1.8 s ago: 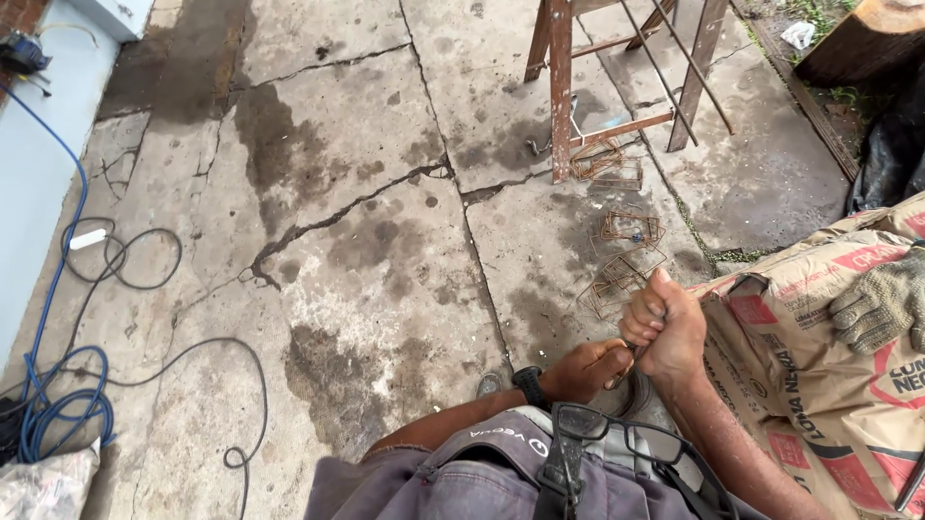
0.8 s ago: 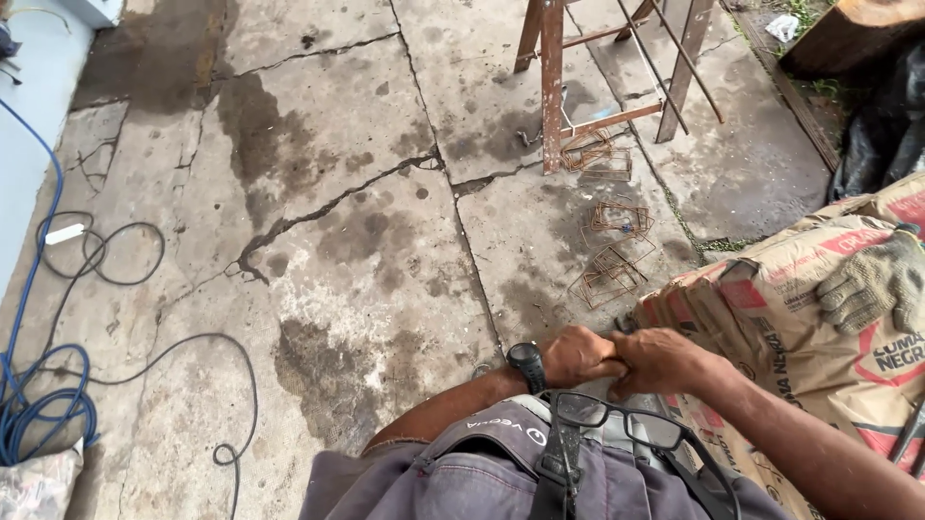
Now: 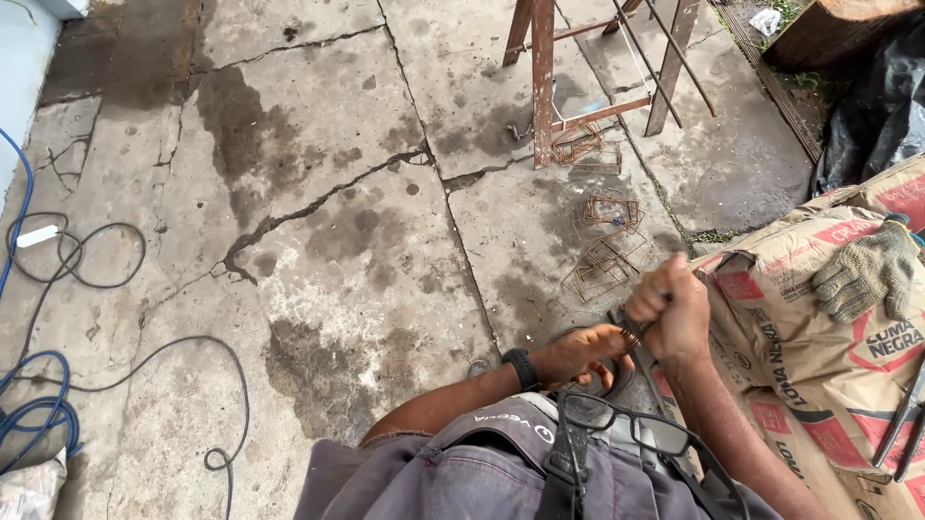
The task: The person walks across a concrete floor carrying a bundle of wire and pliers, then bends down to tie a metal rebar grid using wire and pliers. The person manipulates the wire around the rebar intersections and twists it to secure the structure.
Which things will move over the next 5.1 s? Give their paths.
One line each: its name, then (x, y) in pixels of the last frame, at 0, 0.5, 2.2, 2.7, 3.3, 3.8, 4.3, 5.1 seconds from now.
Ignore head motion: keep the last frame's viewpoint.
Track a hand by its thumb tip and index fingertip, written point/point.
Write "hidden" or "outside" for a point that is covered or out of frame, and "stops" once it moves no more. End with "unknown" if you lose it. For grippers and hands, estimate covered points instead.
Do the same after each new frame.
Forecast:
bundle of thin tie wire: (640, 326) (656, 323) (748, 257) (790, 354) (732, 372) (581, 374) (566, 393) (575, 297)
left hand: (618, 333)/(628, 340) (620, 351)/(616, 365) (585, 249)/(586, 248) unknown
right hand: (682, 254)/(659, 290) (716, 287)/(695, 314) (759, 271)/(752, 273) (809, 350)/(801, 355) (734, 378)/(748, 368) (585, 402)/(584, 365) (569, 418)/(574, 411) (595, 269)/(570, 289)

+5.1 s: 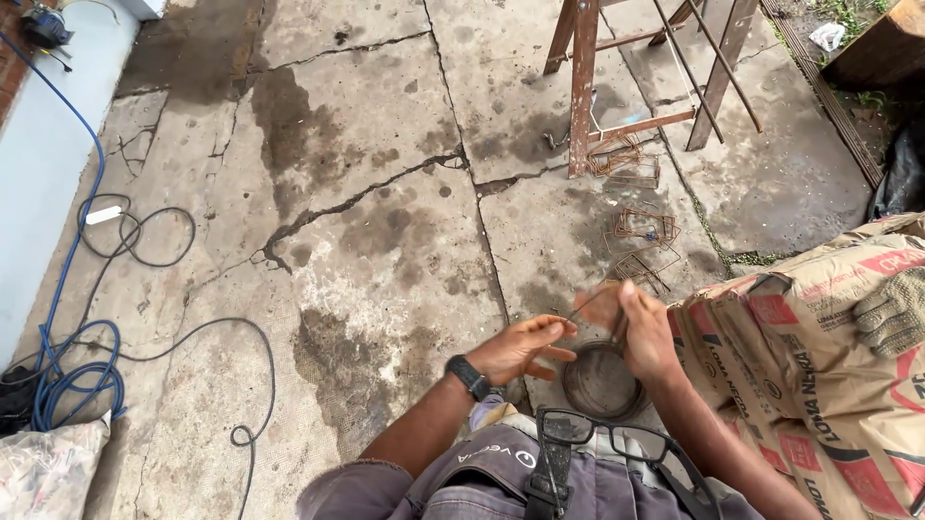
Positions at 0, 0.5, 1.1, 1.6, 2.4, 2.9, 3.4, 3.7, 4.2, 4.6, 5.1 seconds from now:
bundle of thin tie wire: (596, 311) (616, 332) (634, 335) (599, 388) (587, 351) (614, 358) (607, 365) (596, 399) (594, 342) (628, 361) (597, 381)
left hand: (560, 326)/(570, 334) (605, 352)/(601, 368) (608, 357)/(600, 370) (593, 377)/(577, 383) (563, 349)/(574, 356) (604, 367)/(608, 385) (587, 385)/(579, 399) (601, 399)/(583, 412) (577, 353)/(587, 365) (613, 380)/(623, 388) (608, 390)/(598, 402)
right hand: (618, 284)/(591, 302) (658, 255)/(648, 289) (673, 284)/(676, 303) (586, 409)/(603, 390) (584, 330)/(583, 343) (638, 284)/(636, 318) (634, 315)/(645, 308) (587, 408)/(614, 411) (631, 318)/(600, 333) (672, 291)/(659, 336) (596, 401)/(609, 372)

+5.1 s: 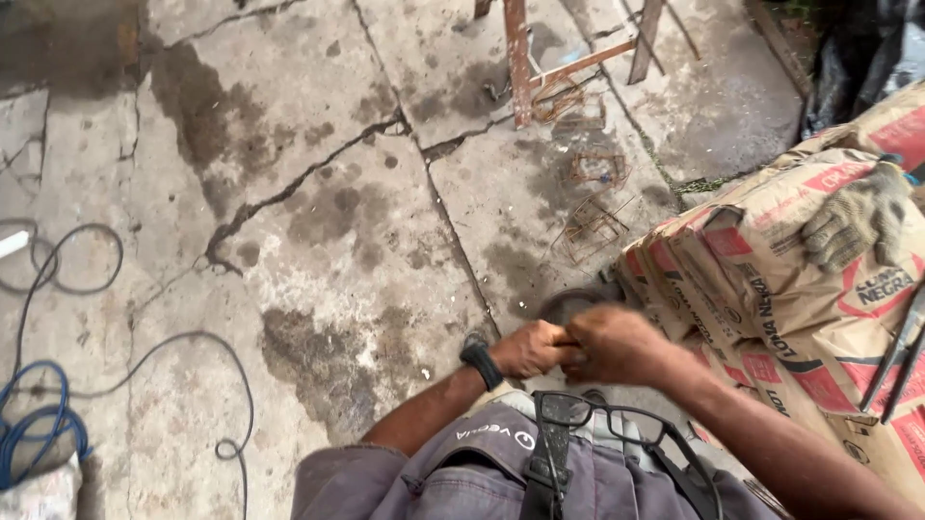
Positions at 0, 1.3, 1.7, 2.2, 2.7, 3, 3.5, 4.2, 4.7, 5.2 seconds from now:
bundle of thin tie wire: (569, 342) (605, 335) (590, 349) (629, 327) (629, 337) (612, 345) (644, 311) (618, 337) (624, 306) (627, 282)
left hand: (581, 350)/(573, 363) (605, 342)/(595, 350) (574, 339)/(559, 349) (615, 346)/(611, 339) (605, 345)/(591, 345) (615, 346)/(601, 345) (614, 305)/(630, 309) (619, 349)/(606, 348) (593, 305)/(603, 307) (632, 304)/(637, 298)
right hand: (570, 362)/(580, 331) (601, 350)/(613, 312) (611, 353)/(625, 374) (693, 251)/(666, 296) (655, 283)/(667, 270) (602, 366)/(619, 355) (682, 251)/(657, 268) (609, 357)/(624, 329) (636, 319)/(641, 322) (596, 262)/(607, 286)

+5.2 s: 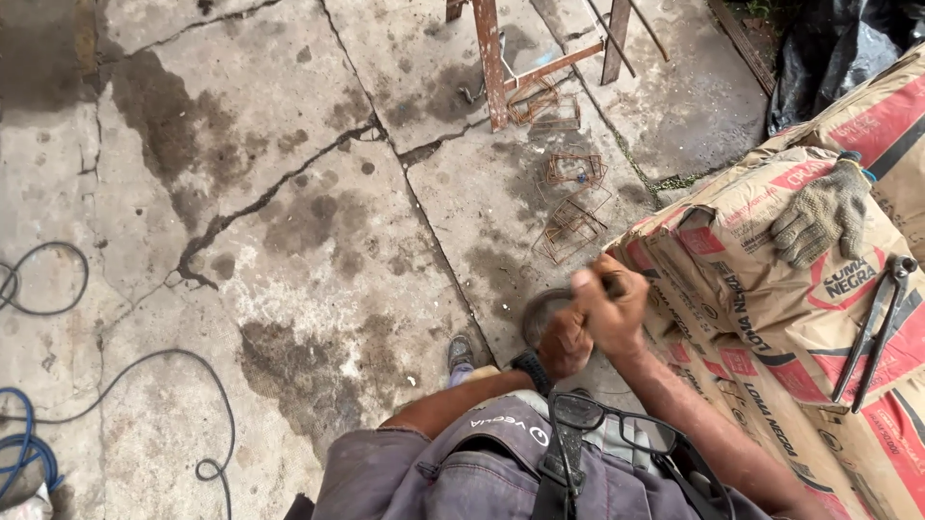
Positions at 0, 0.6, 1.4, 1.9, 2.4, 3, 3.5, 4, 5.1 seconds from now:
bundle of thin tie wire: (604, 289) (555, 236) (491, 248) (521, 242) (533, 226) (571, 218) (585, 227) (585, 235) (586, 242)
long steel end-cutting pliers: (876, 326) (876, 326) (876, 326) (876, 326) (887, 351) (671, 312) (618, 317) (621, 322) (628, 326)
left hand: (611, 308)/(615, 303) (574, 252)/(577, 266) (499, 264)/(495, 260) (519, 251)/(525, 249) (532, 236)/(534, 234) (566, 227)/(576, 232) (583, 240)/(591, 245) (583, 246)/(590, 254) (580, 252)/(589, 260)
right hand: (573, 272)/(585, 295) (609, 286)/(610, 254) (626, 419)/(645, 422) (761, 382)/(787, 363) (824, 365)/(843, 363) (669, 376)/(646, 369) (623, 385)/(594, 372) (614, 391)/(590, 371) (621, 397)/(635, 394)

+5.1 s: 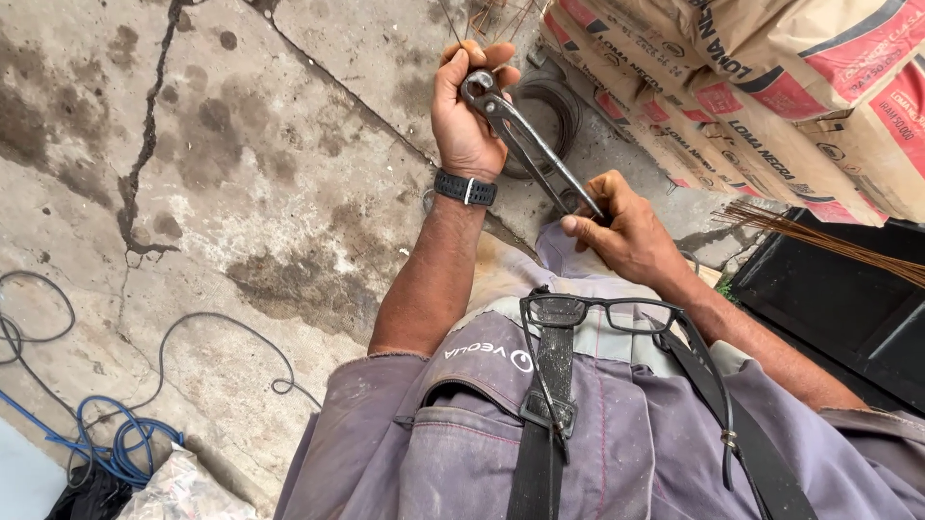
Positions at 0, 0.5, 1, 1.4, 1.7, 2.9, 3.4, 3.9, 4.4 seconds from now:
bundle of thin tie wire: (460, 38) (463, 36) outside outside (468, 3) (437, 14) (416, 39) (401, 57) (430, 157)
long steel end-cutting pliers: (530, 147) (522, 156) (535, 141) (524, 136) (510, 137) (530, 138) (557, 125) (591, 200) (637, 229)
left hand: (460, 56)/(475, 63) (472, 58)/(482, 68) (501, 20)/(510, 34) (503, 9)/(516, 28) (484, 14)/(500, 25) (432, 25)/(446, 18) (450, 58)/(462, 58) (427, 77)/(421, 67) (427, 164)/(427, 154)
right hand: (568, 219)/(585, 208) (567, 218)/(570, 221) (528, 224)/(556, 238) (522, 232)/(556, 236) (512, 235)/(546, 234) (546, 193)/(547, 228) (568, 178)/(567, 213) (623, 245)/(636, 274) (670, 286)/(694, 311)

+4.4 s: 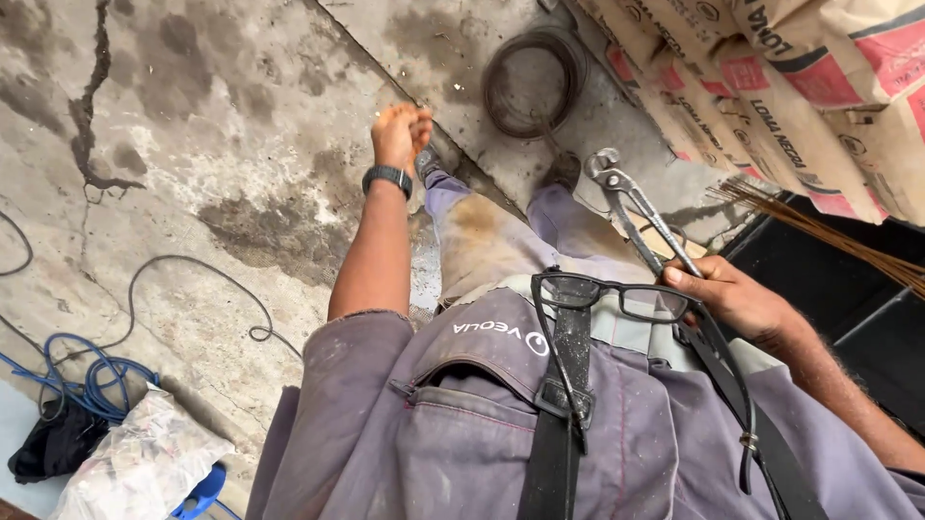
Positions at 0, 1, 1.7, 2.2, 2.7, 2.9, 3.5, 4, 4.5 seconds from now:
bundle of thin tie wire: (419, 110) (539, 93) (389, 119) (180, 154) (117, 89) (86, 62) outside outside outside
long steel end-cutting pliers: (640, 217) (731, 241) (547, 185) (319, 177) (233, 111) (194, 52) outside outside outside
left hand: (416, 118)/(417, 107) (484, 191)/(482, 180) (423, 135)/(372, 78) (277, 164)/(303, 154) (211, 102)/(240, 107) (196, 43)/(223, 46) outside outside outside
right hand: (664, 276)/(685, 303) (765, 316)/(756, 346) (592, 245)/(612, 272) (353, 230)/(385, 264) (274, 170)/(307, 220) (232, 109)/(261, 158) outside outside outside

